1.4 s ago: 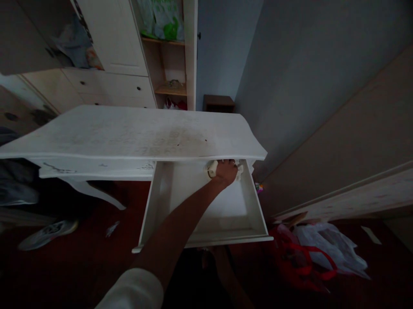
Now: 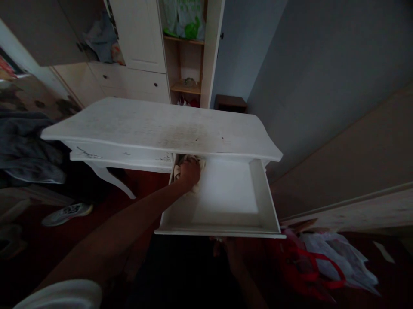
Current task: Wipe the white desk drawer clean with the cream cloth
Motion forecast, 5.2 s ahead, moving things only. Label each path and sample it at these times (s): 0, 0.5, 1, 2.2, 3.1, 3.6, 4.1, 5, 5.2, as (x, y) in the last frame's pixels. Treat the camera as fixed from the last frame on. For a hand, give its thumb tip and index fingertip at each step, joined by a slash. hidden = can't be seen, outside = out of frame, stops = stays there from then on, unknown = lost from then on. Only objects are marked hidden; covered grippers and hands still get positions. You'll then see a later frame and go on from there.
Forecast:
cream cloth: (190, 172) (189, 199) (222, 214) (197, 201) (225, 170) (238, 178) (220, 160) (184, 125) (184, 125)
left hand: (196, 169)/(193, 165) (199, 203)/(199, 204) (229, 218)/(232, 218) (204, 205)/(209, 202) (236, 169)/(236, 169) (252, 188)/(251, 189) unknown

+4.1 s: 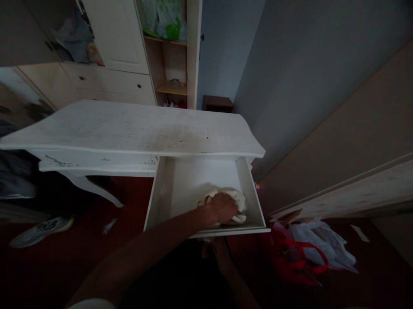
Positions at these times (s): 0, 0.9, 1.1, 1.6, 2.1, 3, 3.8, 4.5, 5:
cream cloth: (206, 160) (167, 126) stops
white desk drawer: (204, 194) (204, 198) (204, 198) (204, 196) (203, 193) (206, 190) (206, 172) (204, 165) (205, 166)
right hand: (210, 233)/(199, 241) (214, 235)/(200, 241) (213, 234)/(201, 243) (212, 235)/(201, 242) (211, 233)/(198, 241) (213, 223)/(200, 230) (212, 181)/(203, 187) (208, 160)/(202, 166) (207, 158)/(199, 165)

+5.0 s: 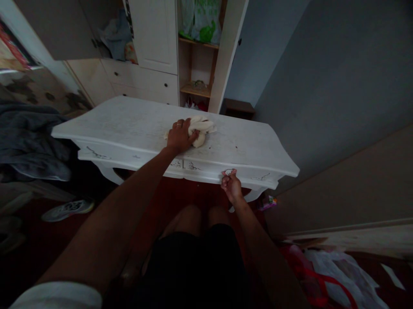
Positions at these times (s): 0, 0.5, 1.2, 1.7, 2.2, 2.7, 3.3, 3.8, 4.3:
cream cloth: (197, 130) (198, 130) (197, 131) (197, 130) (197, 129) (194, 129) (197, 175) (219, 181) (232, 192)
left hand: (198, 132)/(191, 120) (197, 132)/(190, 119) (197, 131)/(190, 119) (196, 131)/(190, 119) (196, 130)/(189, 119) (191, 132)/(187, 119) (193, 185)/(190, 174) (222, 177)/(216, 171) (233, 181)/(237, 185)
right hand: (234, 167)/(224, 174) (231, 173)/(228, 182) (261, 141)/(259, 146) (264, 140)/(262, 146) stops

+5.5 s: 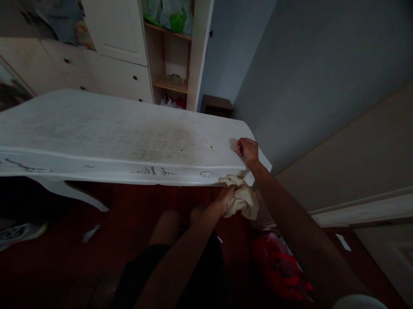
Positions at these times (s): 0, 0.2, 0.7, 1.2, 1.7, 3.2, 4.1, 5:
cream cloth: (241, 197) (235, 190) (202, 184) (176, 181) (214, 194) (175, 185) (205, 126) (208, 141)
left hand: (238, 186)/(239, 188) (234, 182)/(234, 181) (193, 181)/(194, 178) (184, 181)/(180, 176) (218, 191)/(218, 186) (168, 182)/(170, 178) (201, 125)/(204, 117) (153, 154)/(157, 149)

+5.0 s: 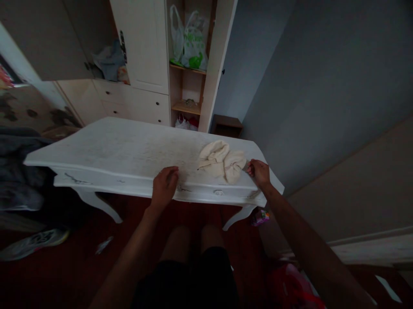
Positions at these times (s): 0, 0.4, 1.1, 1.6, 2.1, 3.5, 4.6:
white desk drawer: (219, 192) (219, 192) (219, 192) (219, 192) (219, 192) (222, 220) (221, 230)
left hand: (176, 173)/(178, 169) (181, 185)/(186, 180) (182, 188)/(188, 180) (182, 187)/(187, 182) (211, 196)/(216, 201) (223, 247)/(230, 258) (226, 271)/(229, 280)
right hand: (250, 159)/(249, 165) (251, 160)/(249, 165) (252, 160)/(250, 166) (252, 160)/(249, 166) (251, 160)/(250, 165) (252, 159)/(250, 164) (253, 157)/(253, 157)

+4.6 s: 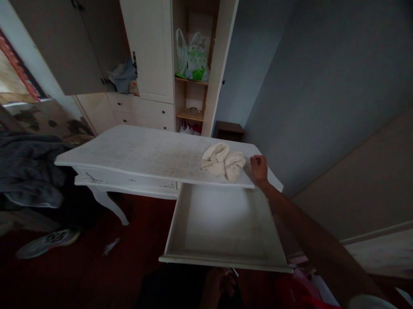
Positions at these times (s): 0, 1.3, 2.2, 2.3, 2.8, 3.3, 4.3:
cream cloth: (223, 161) (241, 215) (200, 207) (197, 209) (198, 227) (201, 235) (238, 226)
white desk drawer: (224, 227) (223, 224) (225, 225) (225, 226) (225, 224) (224, 222) (216, 225)
right hand: (252, 157)/(253, 158) (239, 207)/(238, 199) (190, 194)/(194, 185) (187, 193)/(189, 187) (179, 231)/(182, 201) (195, 248)/(185, 249) (239, 241)/(236, 211)

